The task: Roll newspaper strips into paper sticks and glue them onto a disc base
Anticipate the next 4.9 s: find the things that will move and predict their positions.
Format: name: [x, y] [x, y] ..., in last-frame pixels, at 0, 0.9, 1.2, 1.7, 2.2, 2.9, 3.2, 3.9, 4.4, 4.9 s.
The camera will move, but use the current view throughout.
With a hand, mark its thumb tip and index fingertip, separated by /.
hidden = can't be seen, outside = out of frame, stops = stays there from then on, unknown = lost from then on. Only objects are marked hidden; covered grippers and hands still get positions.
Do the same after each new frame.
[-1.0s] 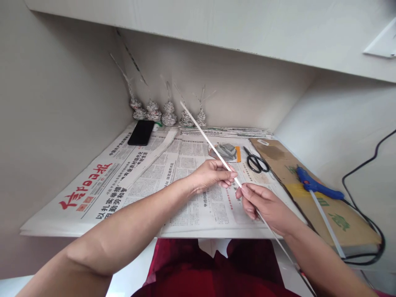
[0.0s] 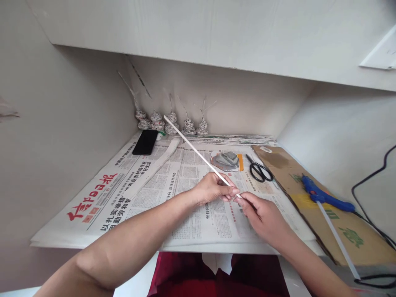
long white rolled paper stick: [238, 196] [235, 193] [236, 191] [233, 189] [229, 190] [228, 186] [228, 189] [234, 193] [235, 195] [227, 188]
left hand: [243, 191]/[236, 190] [241, 188]/[236, 188] [241, 187]/[235, 186] [237, 186]/[232, 183] [234, 184]/[230, 182] [234, 182]/[230, 182] [232, 184]/[230, 183] [238, 187]/[233, 186] [236, 183]/[231, 181] [233, 180]/[228, 180]
right hand: [241, 201]/[242, 209] [238, 194]/[234, 202] [237, 195]/[237, 202] [235, 195]/[238, 204] [232, 191]/[233, 204] [229, 189]/[230, 198] [231, 190]/[232, 203] [235, 190]/[233, 204] [236, 197]/[237, 208] [228, 189]/[231, 199]

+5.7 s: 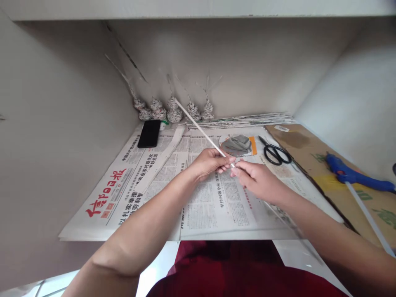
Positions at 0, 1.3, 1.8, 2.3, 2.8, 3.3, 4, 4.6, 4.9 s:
long white rolled paper stick: [233, 167] [247, 172] [246, 177] [234, 164] [246, 180] [248, 182] [252, 184] [252, 181] [258, 189]
left hand: [239, 157]/[232, 160] [231, 152]/[225, 155] [231, 153]/[227, 156] [234, 155]/[229, 158] [233, 153]/[227, 156] [235, 156]/[229, 160] [233, 154]/[228, 159] [235, 156]/[230, 159] [236, 158]/[230, 160]
right hand: [235, 168]/[236, 177] [234, 159]/[235, 171] [234, 160]/[232, 174] stops

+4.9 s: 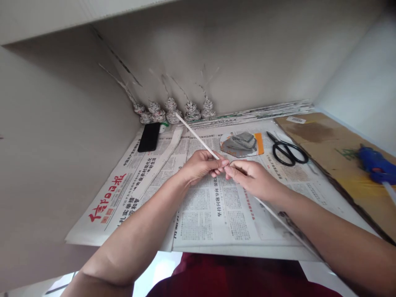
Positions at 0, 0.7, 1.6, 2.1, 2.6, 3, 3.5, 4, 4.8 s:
long white rolled paper stick: [257, 199] [250, 199] [250, 195] [252, 198] [264, 208] [268, 209] [260, 202] [257, 199] [261, 201]

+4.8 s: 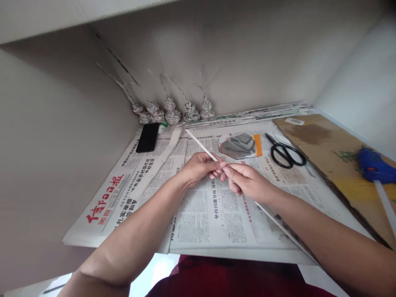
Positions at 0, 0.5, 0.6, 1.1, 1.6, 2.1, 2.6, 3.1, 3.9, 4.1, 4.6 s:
long white rolled paper stick: [258, 205] [256, 204] [258, 203] [254, 207] [256, 206] [251, 209] [254, 203] [253, 206] [255, 206] [258, 205] [259, 207]
right hand: [225, 168]/[225, 179] [226, 169]/[228, 183] [227, 168]/[229, 183] [226, 169]/[230, 184] [227, 169]/[232, 183] [226, 169]/[230, 182] [226, 167]/[224, 180] [227, 167]/[228, 181] [227, 167]/[229, 180] [227, 168]/[233, 181] [228, 168]/[235, 183]

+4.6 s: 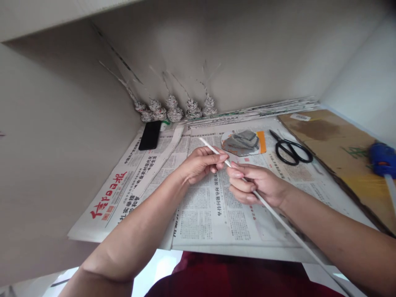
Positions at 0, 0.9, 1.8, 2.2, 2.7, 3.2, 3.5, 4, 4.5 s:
right hand: [231, 163]/[238, 178] [230, 163]/[233, 177] [231, 162]/[236, 178] [229, 163]/[230, 178] [228, 166]/[229, 178] [227, 166]/[230, 178] [231, 165]/[240, 180] [230, 163]/[233, 178] [229, 164]/[231, 177]

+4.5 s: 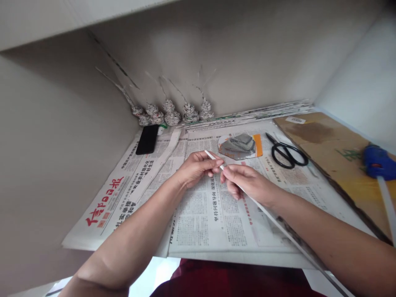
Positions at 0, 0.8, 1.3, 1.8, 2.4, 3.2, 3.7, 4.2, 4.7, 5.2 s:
long white rolled paper stick: [262, 209] [263, 207] [264, 208] [261, 218] [258, 213] [267, 214] [262, 210] [259, 213] [262, 211] [256, 212]
right hand: [225, 169]/[227, 182] [227, 168]/[232, 183] [227, 167]/[233, 181] [225, 170]/[234, 187] [223, 169]/[224, 180] [223, 170]/[224, 182] [225, 167]/[226, 180] [225, 169]/[226, 182] [226, 168]/[234, 182] [226, 167]/[230, 183]

